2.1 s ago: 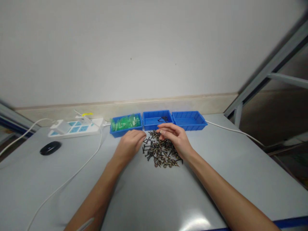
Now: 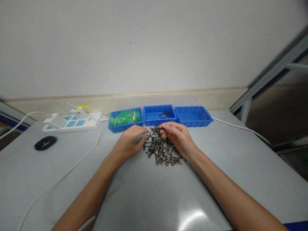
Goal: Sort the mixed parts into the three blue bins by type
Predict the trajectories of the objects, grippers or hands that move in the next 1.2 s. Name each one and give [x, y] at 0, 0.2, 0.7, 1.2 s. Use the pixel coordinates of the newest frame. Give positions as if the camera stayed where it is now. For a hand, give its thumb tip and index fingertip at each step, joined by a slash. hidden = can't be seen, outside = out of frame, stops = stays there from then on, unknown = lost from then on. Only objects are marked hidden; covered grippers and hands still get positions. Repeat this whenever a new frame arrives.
left hand: [146, 135]/[150, 134] [144, 137]/[150, 135] [139, 139]/[147, 138] [148, 136]/[149, 132]
right hand: [162, 125]/[159, 127] [161, 120]/[159, 113] [164, 123]/[163, 116] [160, 133]/[159, 129]

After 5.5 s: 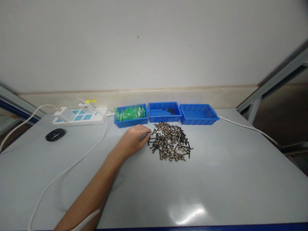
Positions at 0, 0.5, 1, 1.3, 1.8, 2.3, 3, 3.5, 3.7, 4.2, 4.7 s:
black screw: [149, 141] [149, 141] [149, 141] [149, 141] [149, 141] [149, 141] [147, 140] [150, 137] [153, 133] [158, 133] hidden
left hand: [150, 134]/[152, 135] [150, 135]/[152, 135] [145, 135]/[147, 136] [145, 132]/[146, 135] [156, 133]/[153, 130] [150, 137]/[156, 136] [145, 137]/[147, 140] [146, 135]/[147, 138] [151, 133]/[152, 134] [157, 135]/[155, 134] [147, 139]/[150, 139]

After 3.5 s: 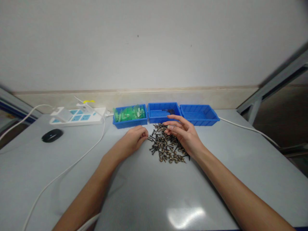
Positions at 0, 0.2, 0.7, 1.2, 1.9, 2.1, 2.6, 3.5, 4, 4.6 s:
black screw: [150, 138] [153, 134] [157, 135] hidden hidden hidden hidden hidden hidden hidden
black screw: hidden hidden hidden [151, 140] [152, 138] [153, 135] [156, 135] hidden hidden hidden
left hand: [145, 136]/[147, 139] [150, 134]/[151, 135] [156, 137]/[155, 135] [146, 140]/[149, 141] [148, 138]/[150, 139] [149, 136]/[151, 137] [153, 135]/[152, 136] [148, 138]/[150, 139] [154, 137]/[149, 136] [152, 137]/[158, 135]
right hand: [168, 127]/[168, 117] [166, 128]/[165, 122] [161, 137]/[158, 133] [167, 127]/[167, 116] [168, 126]/[167, 119] [168, 127]/[166, 122] [159, 139]/[158, 134] [167, 125]/[164, 120] [160, 138]/[157, 135] [167, 124]/[167, 116]

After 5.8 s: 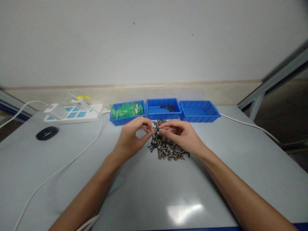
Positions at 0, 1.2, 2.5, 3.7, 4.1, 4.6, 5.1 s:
left hand: [154, 132]/[152, 129] [149, 130]/[149, 133] [154, 135]/[156, 135] [151, 130]/[151, 127] [157, 133]/[156, 131] [148, 134]/[151, 134] [151, 130]/[152, 132]
right hand: [159, 132]/[158, 130] [169, 120]/[167, 115] [168, 121]/[166, 110] [166, 125]/[164, 121] [161, 132]/[160, 130] [168, 119]/[168, 108] [166, 122]/[165, 119]

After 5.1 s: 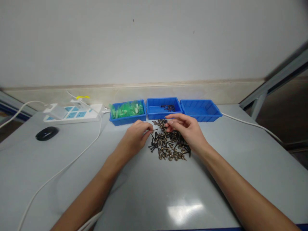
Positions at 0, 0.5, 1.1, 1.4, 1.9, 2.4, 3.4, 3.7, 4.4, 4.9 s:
black screw: hidden hidden [153, 137] [154, 132] [159, 130] hidden hidden hidden hidden hidden
black screw: hidden hidden hidden hidden hidden [151, 141] [157, 133] hidden hidden hidden
black screw: hidden hidden hidden hidden hidden hidden hidden [153, 142] [154, 136] [158, 132]
left hand: [151, 130]/[152, 132] [156, 132]/[154, 133] [150, 136]/[152, 137] [148, 132]/[151, 134] [156, 132]/[155, 129] [149, 139]/[150, 140] [157, 133]/[153, 132] [151, 138]/[154, 138] [147, 134]/[149, 137] [152, 133]/[154, 135]
right hand: [167, 122]/[165, 119] [160, 134]/[159, 130] [169, 121]/[168, 109] [168, 122]/[165, 116] [161, 130]/[160, 127] [167, 123]/[167, 108] [160, 138]/[157, 133] [169, 122]/[167, 113] [167, 123]/[165, 118] [160, 135]/[159, 130]

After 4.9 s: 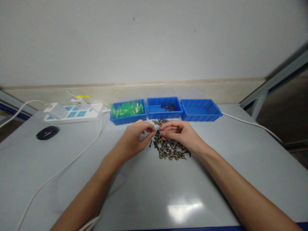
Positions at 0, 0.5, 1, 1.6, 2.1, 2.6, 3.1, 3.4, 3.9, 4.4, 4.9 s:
black screw: [151, 144] [150, 141] [155, 133] hidden hidden hidden hidden hidden hidden hidden hidden
black screw: hidden [155, 145] [155, 145] [155, 145] [155, 142] [158, 134] [163, 123] hidden hidden hidden hidden
left hand: [153, 133]/[154, 134] [145, 141]/[148, 142] [149, 134]/[153, 135] [153, 141]/[156, 142] [151, 140]/[154, 143] [157, 135]/[151, 131] [155, 141]/[157, 137] [154, 143]/[156, 146] [149, 137]/[152, 138] [153, 132]/[154, 134] [153, 145]/[156, 145]
right hand: [160, 135]/[159, 130] [168, 123]/[169, 107] [158, 138]/[155, 135] [170, 119]/[170, 111] [170, 120]/[169, 114] [159, 138]/[156, 134] [166, 126]/[165, 116] [170, 121]/[170, 107] [166, 124]/[164, 121] [162, 137]/[158, 132] [172, 119]/[171, 109]

